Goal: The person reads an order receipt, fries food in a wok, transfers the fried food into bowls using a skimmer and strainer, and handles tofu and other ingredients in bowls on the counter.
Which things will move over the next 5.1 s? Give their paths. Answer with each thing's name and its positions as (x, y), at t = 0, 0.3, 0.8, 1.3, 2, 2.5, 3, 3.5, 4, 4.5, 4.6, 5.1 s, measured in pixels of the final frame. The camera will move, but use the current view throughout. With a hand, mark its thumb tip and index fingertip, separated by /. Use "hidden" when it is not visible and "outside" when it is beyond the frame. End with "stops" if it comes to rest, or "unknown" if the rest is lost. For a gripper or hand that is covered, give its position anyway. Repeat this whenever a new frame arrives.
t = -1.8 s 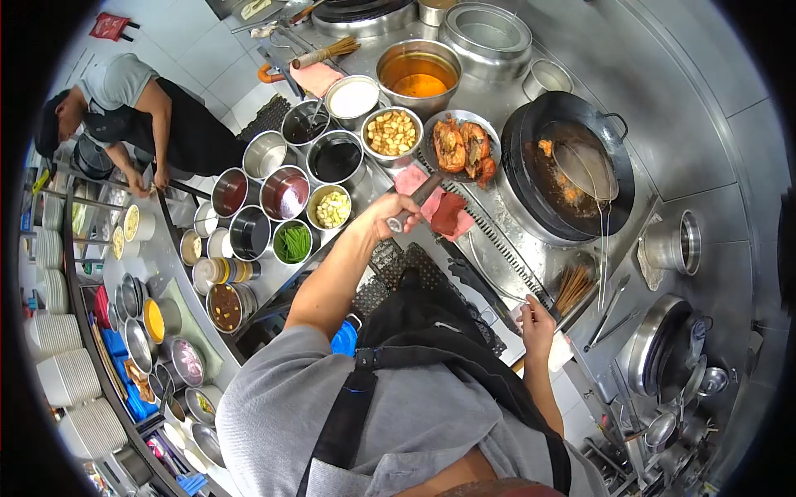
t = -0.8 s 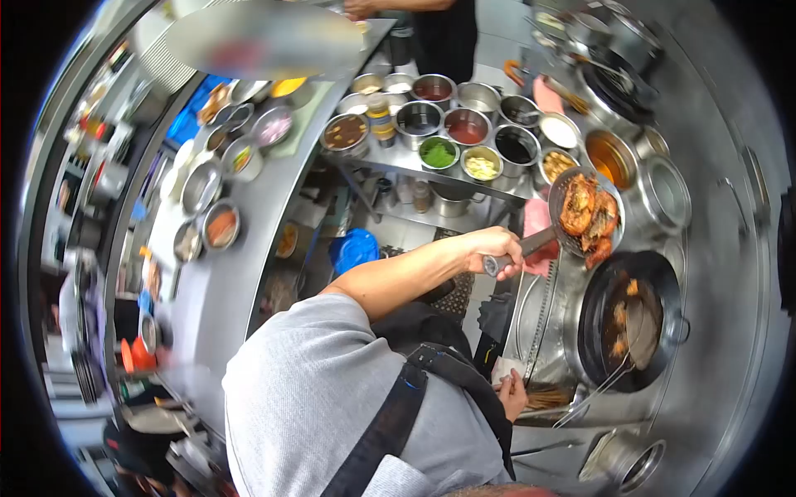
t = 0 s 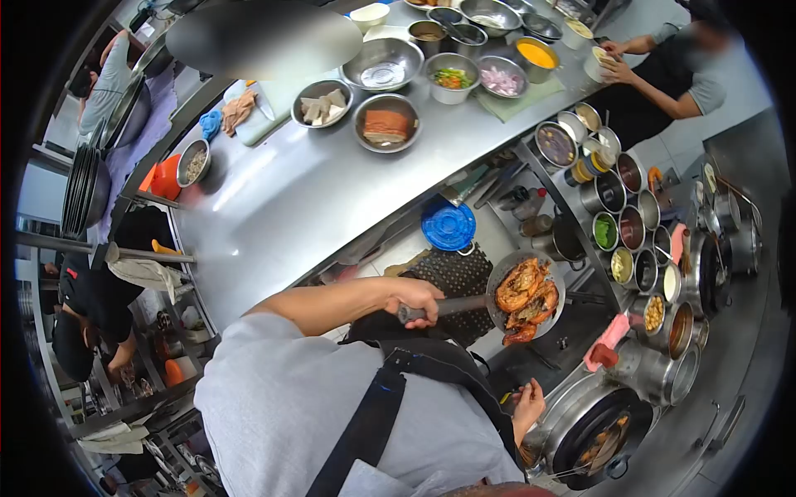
perforated steel skimmer: (515, 298) (459, 213) (344, 49) (317, 66) (643, 281) (644, 369) (644, 377) (648, 374) (636, 363) (635, 363) (634, 368) (642, 366)
wire mesh strainer: (606, 447) (606, 447) (606, 447) (606, 447) (604, 454) (596, 469) (624, 442) (655, 421) (639, 458) (612, 454) (616, 448) (616, 448)
large fried meat pieces: (526, 297) (472, 204) (369, 43) (381, 64) stops
small fried meat chunks: (603, 433) (603, 433) (603, 433) (603, 433) (603, 433) (609, 443) (631, 424) (655, 401) (634, 361) (638, 359) (637, 362) (644, 364)
left hand: (436, 318)/(441, 314) (327, 261)/(348, 255) (288, 101)/(291, 97) (311, 114)/(304, 91) (559, 311)/(579, 290) (623, 376)/(627, 369) (641, 374)/(639, 372) (650, 367)/(648, 366) (636, 345)/(633, 347) (629, 361)/(627, 362) (615, 368)/(617, 368) (632, 380)/(625, 381)
right hand: (530, 381)/(532, 375) (516, 346)/(517, 340) (501, 350)/(504, 346) (500, 363)/(502, 359) (547, 478)/(559, 484) (555, 482)/(556, 481) (588, 446)/(588, 444) (599, 435)/(601, 437) (578, 470)/(585, 473) (573, 463)/(582, 471) (599, 437)/(603, 441) (632, 371)/(627, 365)

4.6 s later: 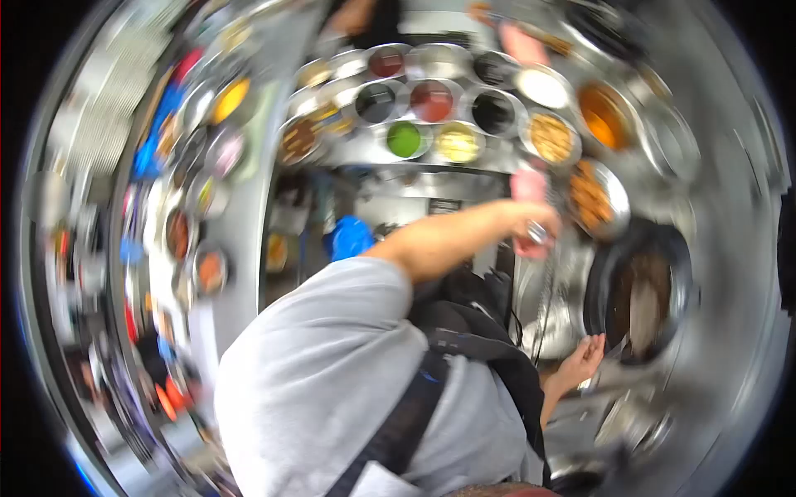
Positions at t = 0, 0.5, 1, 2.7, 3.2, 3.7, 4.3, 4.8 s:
perforated steel skimmer: (595, 204) (580, 210) (573, 192) (582, 155) (593, 165) (625, 208) (651, 213) (607, 207)
small fried meat chunks: (590, 196) (573, 210) (553, 183) (544, 113) (563, 123) (629, 189) (525, 180) (471, 201)
small steel mixing bowl: (221, 72) (221, 72) (221, 72) (218, 65) (197, 61) (513, 176) (527, 180) (472, 201)
left hand: (539, 248)/(544, 244) (536, 270)/(538, 271) (195, 211)/(202, 215) (217, 66)/(218, 71) (192, 82)/(191, 88) (490, 160)/(488, 155) (500, 170)/(501, 159) (445, 202)/(443, 194)
right hand: (588, 335)/(602, 332) (549, 244)/(541, 239) (533, 236)/(527, 239) (541, 181)/(534, 182) (555, 211)/(545, 209) (574, 289)/(589, 274) (573, 295)/(603, 289) (568, 255)/(571, 252)

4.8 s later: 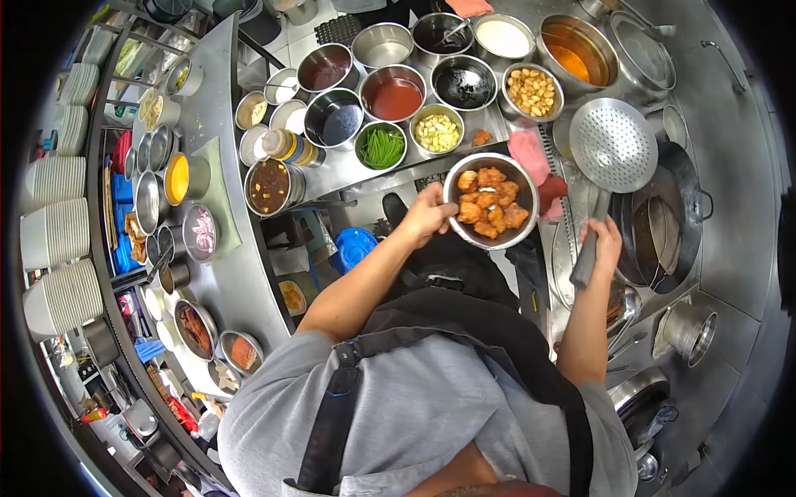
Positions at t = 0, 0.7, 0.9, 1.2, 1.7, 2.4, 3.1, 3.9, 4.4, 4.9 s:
perforated steel skimmer: (613, 150) (589, 142) stops
small fried meat chunks: (490, 201) (379, 164) (350, 143) (281, 122) (219, 106) (199, 99) stops
small steel mixing bowl: (490, 200) (380, 163) (351, 143) (281, 120) (219, 105) (200, 99) stops
left hand: (458, 206)/(452, 197) (353, 184)/(342, 185) (330, 172)/(321, 171) (280, 152)/(274, 151) (221, 128)/(216, 132) (208, 113)/(215, 115) (231, 147)/(226, 145) (195, 124)/(198, 129) (251, 140)/(242, 125) (259, 221)/(249, 214)
right hand: (593, 217)/(593, 210) (497, 128)/(500, 124) (477, 130)/(484, 130) (485, 132)/(493, 126) (220, 75)/(213, 66) (467, 266)/(471, 267) (521, 331)/(523, 333) (486, 309)/(487, 312) (515, 358)/(516, 357) (625, 320)/(638, 311)

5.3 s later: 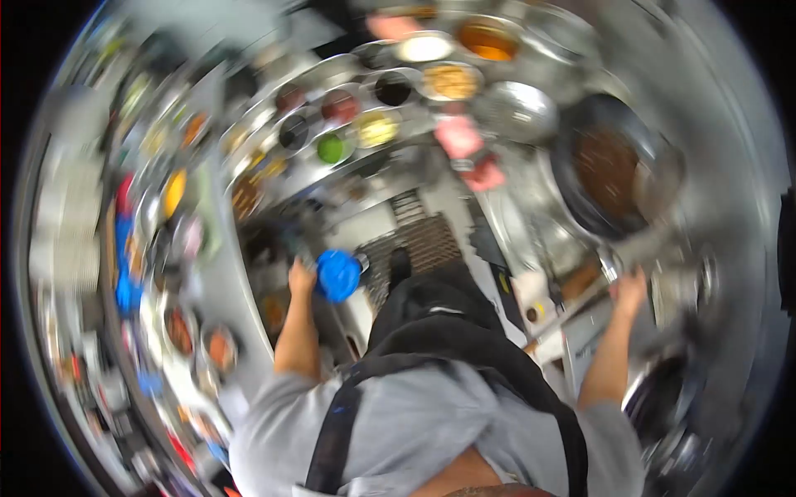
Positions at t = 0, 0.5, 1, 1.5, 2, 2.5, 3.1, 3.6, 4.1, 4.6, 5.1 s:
wire mesh strainer: (657, 186) (618, 151) (692, 218) (697, 234) (710, 290) stops
steel bowl of tofu: (204, 381) (204, 381) (204, 381) (204, 381) (204, 381) (204, 381) (204, 381) (205, 382) (193, 389) (262, 276) (414, 217)
left hand: (313, 264)/(300, 253) (464, 260)/(458, 248) (510, 274)/(513, 278) (506, 288)/(500, 294) (464, 142)/(476, 156) (425, 160)/(433, 142) (276, 322)/(275, 315) (212, 396)/(215, 395) (194, 412)/(193, 414) (241, 281)/(226, 260) (403, 205)/(421, 190)
right hand: (624, 272)/(634, 261) (608, 215)/(607, 211) (661, 288)/(670, 280) (662, 305)/(670, 300) (684, 321)/(678, 320) (618, 336)/(619, 328) (459, 306)/(462, 302) (314, 273)/(332, 279) (249, 335)/(256, 330) (280, 262)/(291, 261) (449, 218)/(460, 224)

